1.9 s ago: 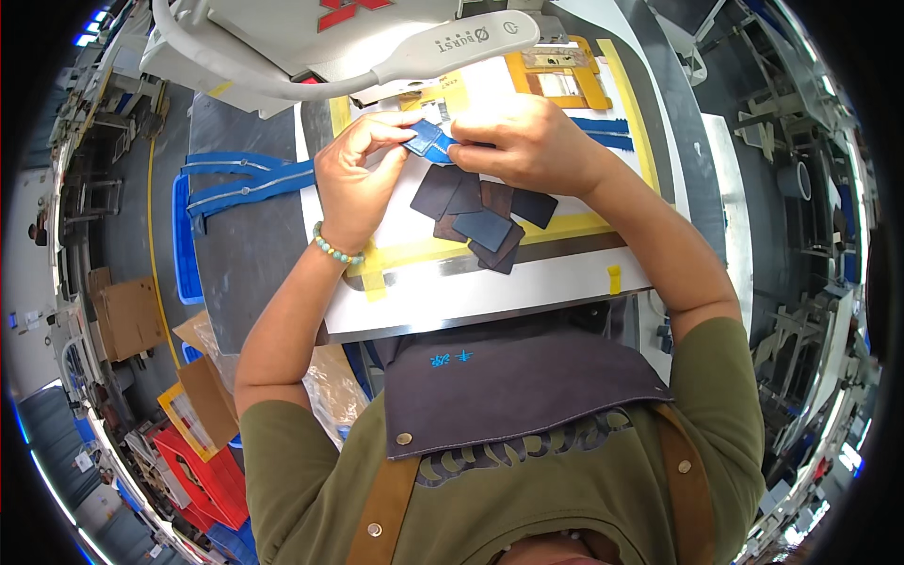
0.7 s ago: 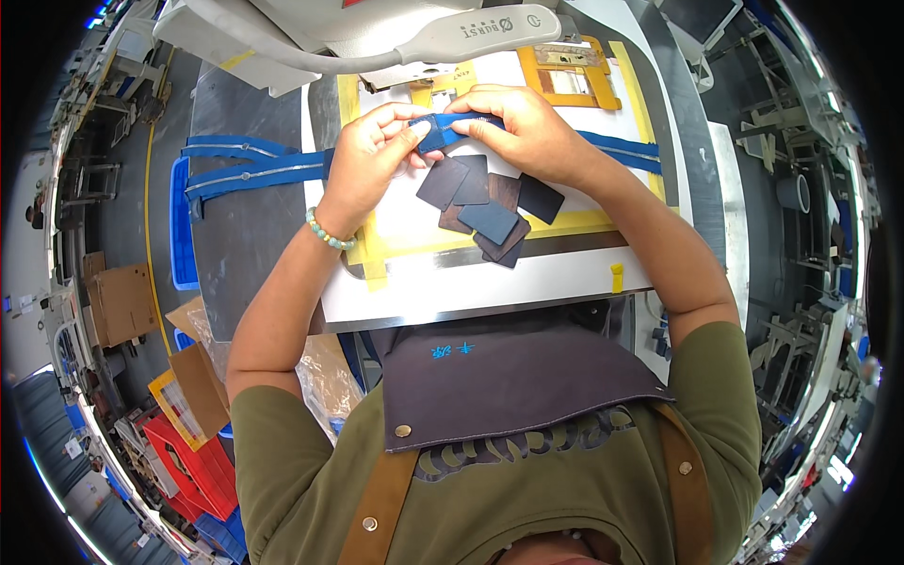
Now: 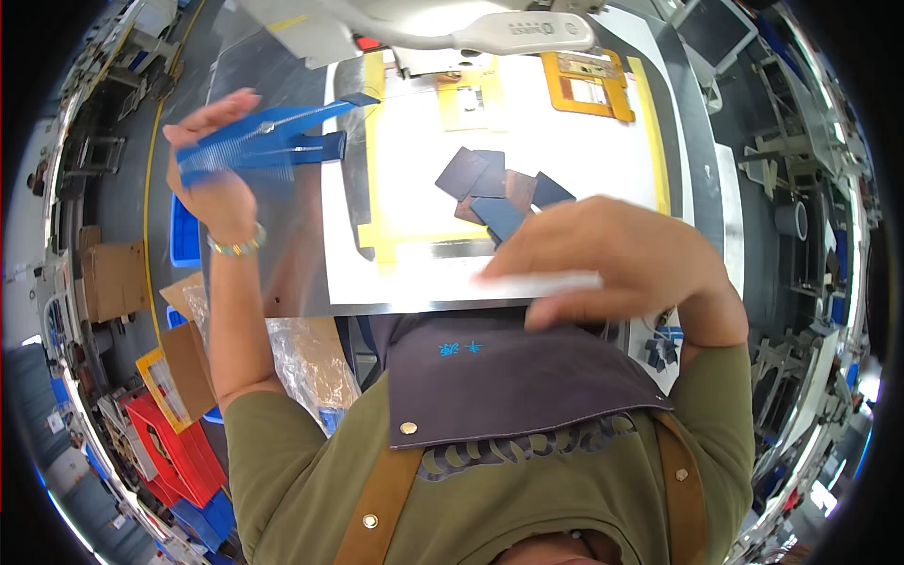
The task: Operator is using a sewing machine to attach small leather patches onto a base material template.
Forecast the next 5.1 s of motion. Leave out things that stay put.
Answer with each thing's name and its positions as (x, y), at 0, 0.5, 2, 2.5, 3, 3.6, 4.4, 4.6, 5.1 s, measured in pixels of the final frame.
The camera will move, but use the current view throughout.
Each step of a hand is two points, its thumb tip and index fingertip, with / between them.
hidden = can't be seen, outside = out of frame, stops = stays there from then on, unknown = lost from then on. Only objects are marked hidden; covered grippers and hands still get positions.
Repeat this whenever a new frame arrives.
dark navy leather patch: (552, 194) (550, 197) (502, 150) (497, 118) (493, 91) (452, 97) (462, 100) stops
left hand: (180, 133)/(240, 107) (153, 169)/(150, 162) (91, 233)/(97, 210) (368, 200)/(415, 151) (451, 134)/(465, 110) (435, 128)/(455, 111) (432, 117)/(435, 111) (434, 120)/(435, 114) (432, 123)/(453, 104)
right hand: (544, 328)/(493, 285) (556, 221)/(545, 180) (512, 150)/(501, 140) (532, 112)/(525, 106) (491, 86)/(482, 78) (496, 112)/(478, 102) (517, 107)/(501, 99) (515, 107)/(498, 98) (510, 117)/(488, 105)

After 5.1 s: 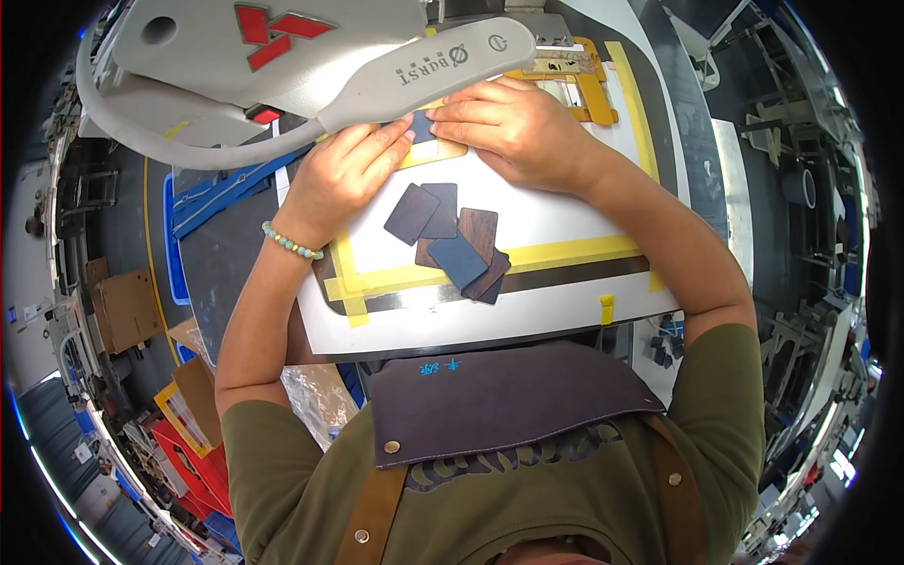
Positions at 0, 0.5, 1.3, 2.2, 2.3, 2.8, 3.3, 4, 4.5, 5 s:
dark navy leather patch: (420, 127) (424, 130) (407, 135) (388, 133) (397, 132) (398, 121) (372, 126) (354, 126) (363, 126) (381, 120)
bunch of blue zippers: hidden hidden hidden (716, 227) (716, 227) (716, 227) (716, 227) (716, 227) (712, 229) (745, 250)
left hand: (386, 159)/(405, 135) (392, 157)/(410, 141) (381, 155)/(396, 127) (375, 143)/(395, 121) (376, 140)/(392, 121) (375, 140)/(384, 121) (345, 141)/(354, 127) (335, 138)/(341, 125) (342, 137)/(349, 123) (351, 135)/(358, 122)
right hand: (471, 139)/(443, 130) (460, 145)/(442, 133) (460, 151)/(426, 135) (429, 169)/(408, 146) (428, 163)/(414, 145) (741, 124)/(741, 115) (665, 199)/(683, 162) (653, 206)/(664, 173) (670, 200)/(673, 180) (755, 243)/(751, 238)

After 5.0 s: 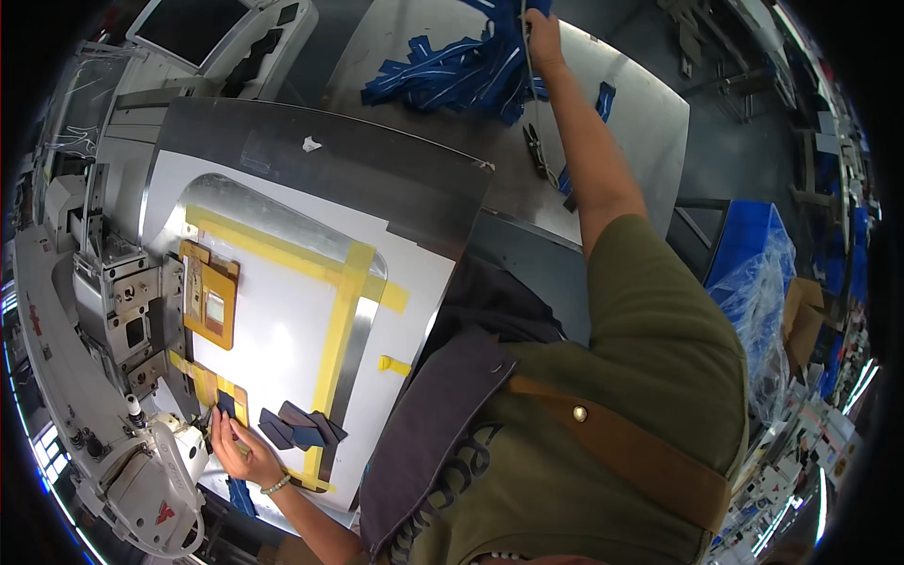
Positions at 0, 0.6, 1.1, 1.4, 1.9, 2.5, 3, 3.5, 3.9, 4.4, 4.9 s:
dark navy leather patch: (226, 404) (230, 407) (229, 420) (228, 418) (224, 422) (225, 417) (226, 416) (225, 420) (224, 425) (223, 441) (223, 441)
bunch of blue zippers: (506, 42) (567, 21) outside outside (162, 331) (178, 349) (168, 287) (176, 337) (172, 345) stops
single blue zipper: hidden hidden hidden hidden hidden hidden hidden hidden (139, 268) (181, 388) (220, 363)
left hand: (229, 428)/(223, 420) (232, 426)/(225, 417) (244, 435)/(236, 428) (248, 431)/(238, 429) (253, 431)/(245, 430) (255, 431)/(246, 429) (256, 430)/(248, 428) (254, 432)/(245, 430) (255, 435)/(247, 432) (259, 434)/(217, 415) (252, 411)/(248, 403)
right hand: (508, 22)/(502, 24) outside outside outside (174, 308)/(150, 333) (178, 307)/(150, 291) (178, 325)/(161, 316) (185, 301)/(183, 281) (121, 286)/(131, 274) (167, 397)/(176, 393) (192, 328)/(191, 314)

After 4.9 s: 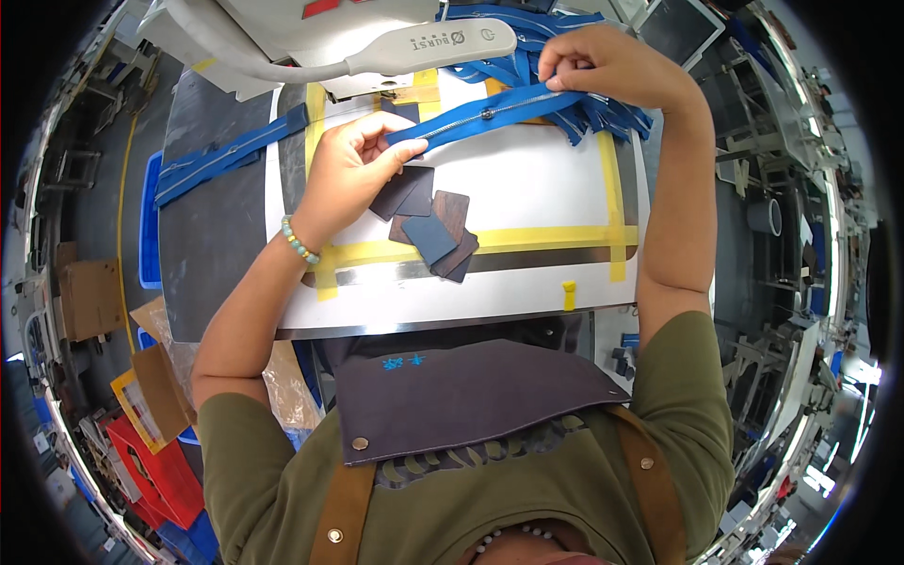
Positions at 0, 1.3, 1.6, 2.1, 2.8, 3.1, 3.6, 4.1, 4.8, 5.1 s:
yellow hinged template flap: (425, 83) (425, 83) (426, 86) (428, 117) stops
left hand: (423, 152)/(420, 144) (398, 172)/(404, 129) (396, 169)/(402, 130) (392, 165)/(396, 129) (389, 164)/(396, 128) unknown
right hand: (548, 84)/(548, 79) (457, 79)/(453, 69) (441, 70)/(423, 52) (479, 19)/(462, 25) (466, 61)/(465, 33) (456, 47)/(464, 39) (477, 76)/(473, 49) (475, 127)/(481, 111) stops

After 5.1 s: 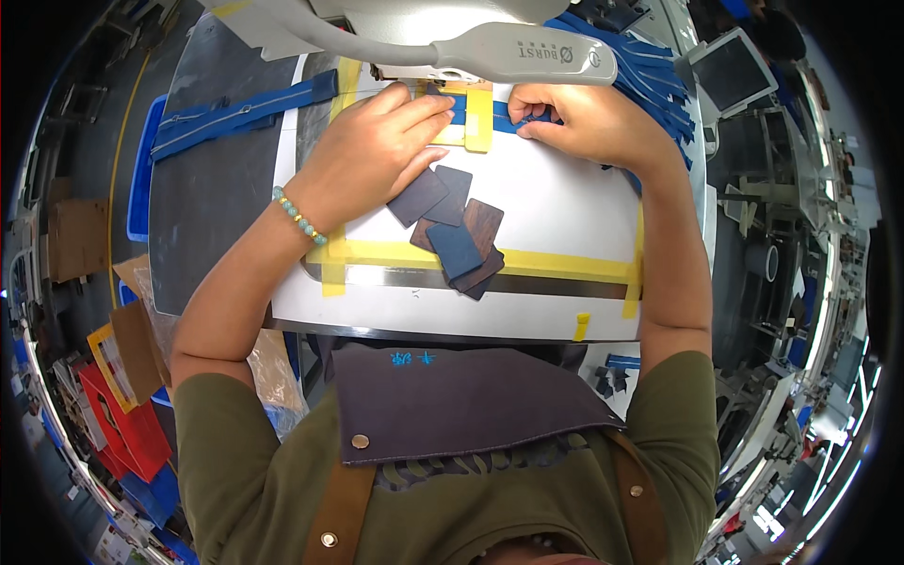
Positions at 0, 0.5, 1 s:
left hand: (436, 156)/(442, 120) (440, 155)/(444, 121) (405, 157)/(420, 115)
right hand: (529, 134)/(528, 120) (497, 137)/(480, 120) (489, 149)/(456, 125)

